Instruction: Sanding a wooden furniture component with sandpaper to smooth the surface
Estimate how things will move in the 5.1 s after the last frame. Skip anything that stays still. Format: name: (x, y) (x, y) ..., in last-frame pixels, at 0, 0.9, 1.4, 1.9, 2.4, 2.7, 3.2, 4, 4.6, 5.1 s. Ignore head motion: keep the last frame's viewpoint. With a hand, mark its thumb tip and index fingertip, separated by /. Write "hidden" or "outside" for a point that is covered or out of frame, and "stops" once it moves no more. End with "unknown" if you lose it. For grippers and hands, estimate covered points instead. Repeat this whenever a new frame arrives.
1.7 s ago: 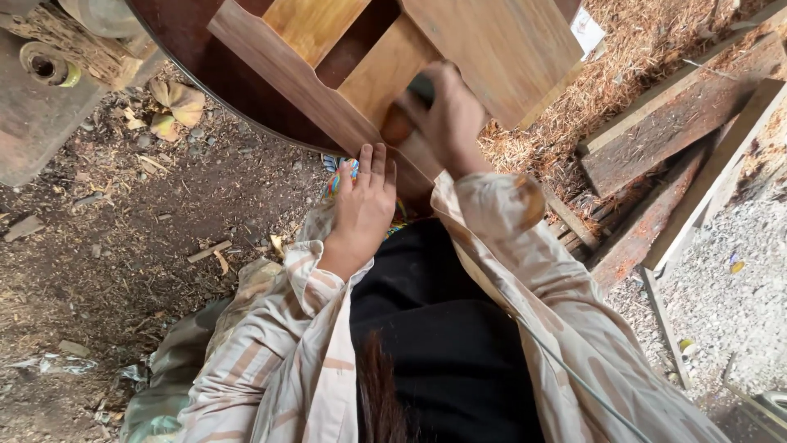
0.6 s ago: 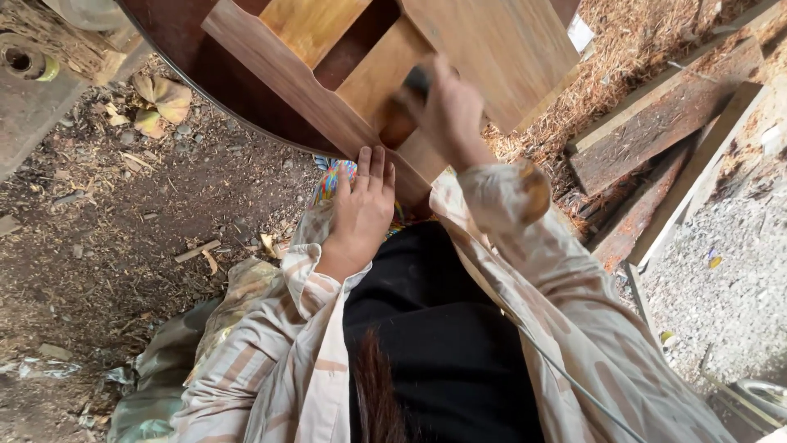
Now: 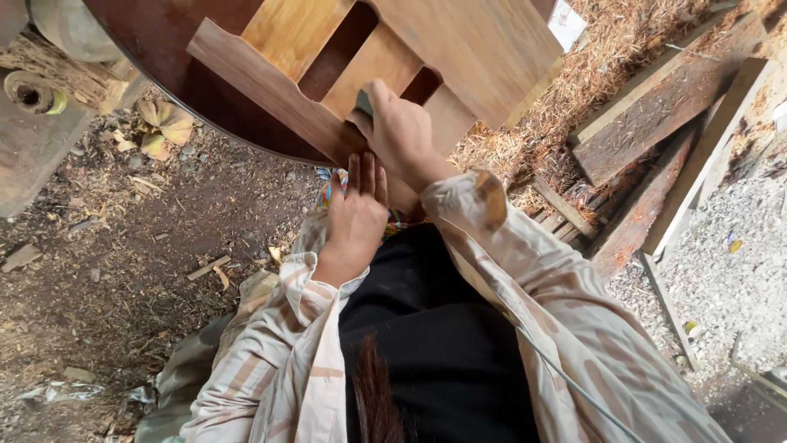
slatted wooden panel: (406, 41) (407, 39) (408, 39) (408, 37) (409, 37) (404, 38) (404, 37) (402, 39) (405, 45) (381, 34)
dark folded sandpaper: (365, 103) (379, 45) (388, 29) (339, 71) (345, 84) (407, 48) (378, 76) (351, 71) (532, 84) (514, 62)
left hand: (376, 197)/(379, 168) (376, 195)/(378, 169) (373, 198)/(379, 170) (377, 196)/(384, 169) (374, 196)/(386, 169) (373, 198)/(379, 170) (374, 198)/(378, 170) (367, 202)/(377, 171) (311, 154)/(321, 94) (317, 170)/(315, 123)
right hand: (353, 110)/(381, 81) (356, 62)/(384, 35) (361, 47)/(393, 28) (327, 84)/(343, 63) (334, 97)/(351, 76) (390, 44)/(415, 34) (368, 72)/(388, 65) (341, 64)/(362, 55) (552, 60)/(556, 68) (536, 23)/(534, 41)

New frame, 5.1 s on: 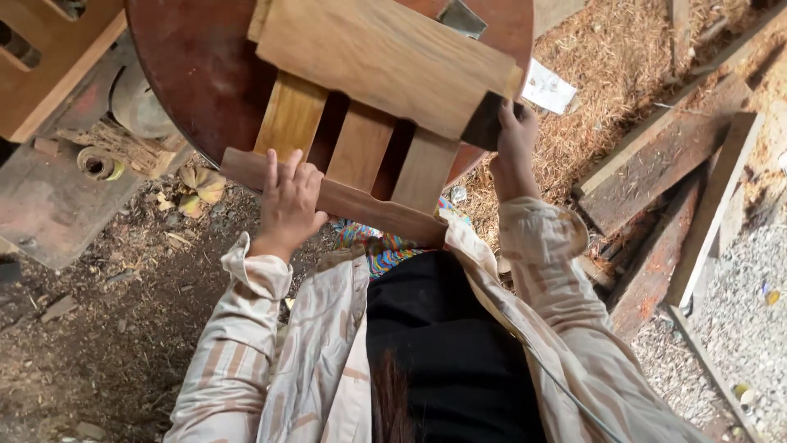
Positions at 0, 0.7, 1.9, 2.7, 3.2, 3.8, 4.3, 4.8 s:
slatted wooden panel: (374, 105) (353, 79) stops
dark folded sandpaper: (487, 121) (384, 98) (374, 126) (368, 106) (377, 112) (368, 98) (362, 96) (364, 117)
left hand: (323, 216)/(320, 176) (390, 199)/(361, 173) (366, 212)/(346, 160) (353, 216)/(347, 165) (351, 217)/(348, 165) (348, 213)/(349, 165) stops
right hand: (501, 90)/(503, 104) (388, 110)/(375, 91) (374, 139)/(369, 125) (371, 120)/(370, 102) (384, 125)/(377, 110) (379, 112)/(371, 101) (373, 113)/(365, 101) (374, 127)/(366, 117)

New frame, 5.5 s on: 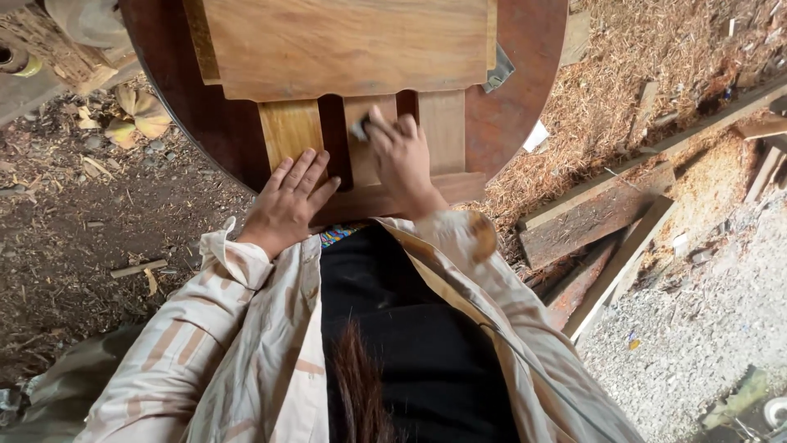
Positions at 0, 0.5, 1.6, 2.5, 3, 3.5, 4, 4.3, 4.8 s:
slatted wooden panel: (369, 91) (369, 93) (371, 93) (369, 95) (369, 93) (370, 92) (370, 93) (371, 90) (387, 96)
dark folded sandpaper: (364, 128) (352, 120) (350, 157) (367, 122) (349, 115) (367, 144) (383, 157) (381, 114) (328, 161)
left hand: (327, 221)/(338, 179) (323, 224)/(334, 182) (321, 223)/(336, 182) (320, 225)/(336, 181) (321, 226)/(336, 183) (319, 221)/(337, 181) (321, 226)/(342, 181) (325, 223)/(341, 181) (345, 213)/(329, 164)
right hand: (372, 144)/(365, 133) (359, 139)/(352, 125) (359, 164)/(349, 152) (373, 128)/(366, 128) (354, 121)/(351, 123) (381, 155)/(360, 132) (389, 162)/(376, 149) (379, 132)/(369, 123) (341, 178)/(335, 166)

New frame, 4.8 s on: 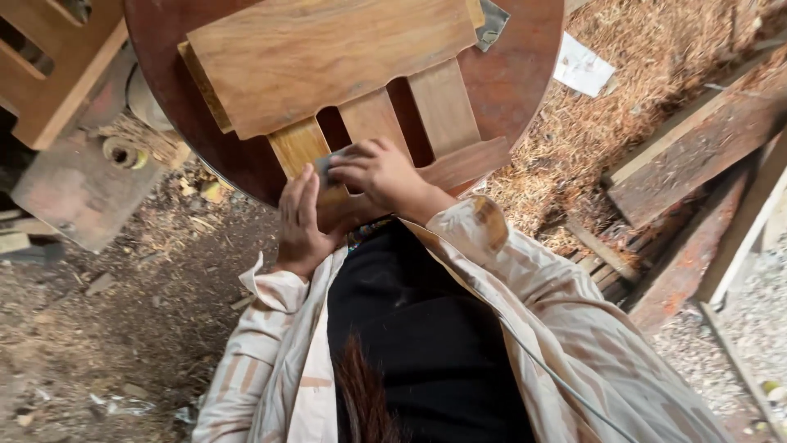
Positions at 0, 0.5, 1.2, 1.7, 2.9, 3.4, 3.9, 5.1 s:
dark folded sandpaper: (327, 170) (317, 183) (295, 171) (292, 154) (291, 125) (275, 133) (268, 146) (296, 111)
left hand: (354, 213)/(323, 172) (326, 199)/(329, 193) (314, 186)/(315, 171) (308, 169)/(311, 155) (310, 140)/(313, 126) (295, 148)/(296, 133) (290, 162)/(290, 147) (290, 120)/(284, 118)
right hand: (343, 182)/(337, 172) (434, 178)/(452, 93) (426, 208)/(432, 135) (427, 203)/(430, 136) stops

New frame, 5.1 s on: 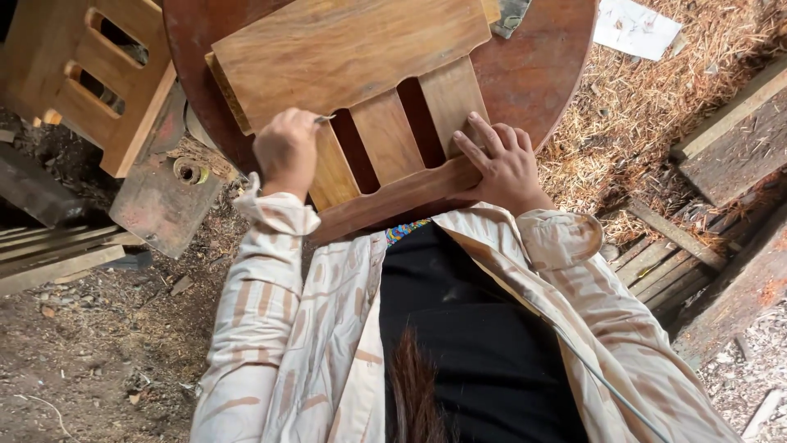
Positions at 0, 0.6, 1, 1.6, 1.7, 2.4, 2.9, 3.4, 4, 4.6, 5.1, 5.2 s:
slatted wooden panel: (370, 94) (368, 94) (366, 94) (366, 96) (366, 97) (356, 98) (338, 114) (360, 99) stops
dark folded sandpaper: (320, 119) (307, 128) (313, 194) (303, 168) (298, 156) (335, 167) (361, 172) (337, 188) (332, 182) (342, 180) (341, 178) (329, 181)
left hand: (315, 129)/(309, 128) (305, 133)/(302, 131) (326, 201)/(328, 186) (323, 171)/(323, 162) (321, 163)/(320, 154) (345, 171)/(346, 169) (329, 208)/(317, 190) (291, 206)/(277, 207) stops
right hand: (449, 198)/(454, 134) (448, 197)/(451, 133) (447, 198)/(449, 134) (446, 197)/(444, 136) (445, 197)/(444, 137) (438, 198)/(443, 138) (355, 157)/(352, 143) (343, 209)/(328, 207) (330, 189)/(323, 138) (341, 197)/(333, 166) (333, 200)/(331, 166) (327, 203)/(324, 169)

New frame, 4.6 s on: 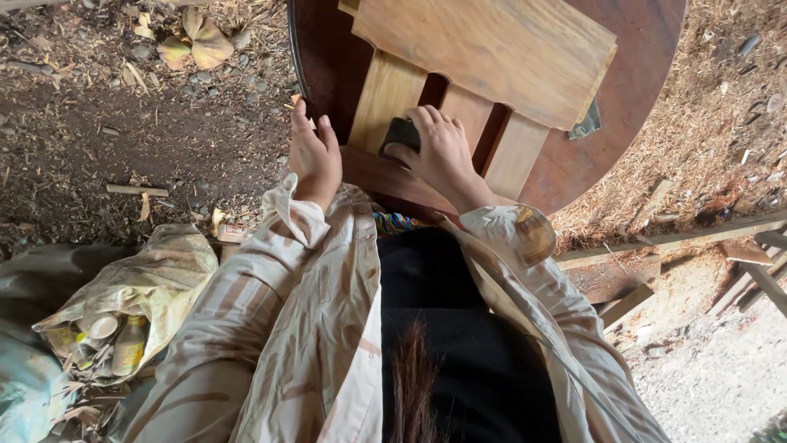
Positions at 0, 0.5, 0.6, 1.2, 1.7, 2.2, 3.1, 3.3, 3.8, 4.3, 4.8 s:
dark folded sandpaper: (402, 138) (403, 136) (389, 127) (372, 125) (390, 81) (366, 125) (390, 120) (433, 83) (411, 141) (412, 116) (399, 125)
right hand: (388, 151)/(404, 119) (379, 147)/(401, 117) (370, 145)/(391, 114) (362, 132)/(380, 102) (368, 103)/(384, 75) (353, 134)/(380, 108) (379, 118)/(401, 87) (405, 105)/(430, 77) (396, 149)/(418, 118) (400, 120)/(428, 97) (386, 132)/(410, 104)

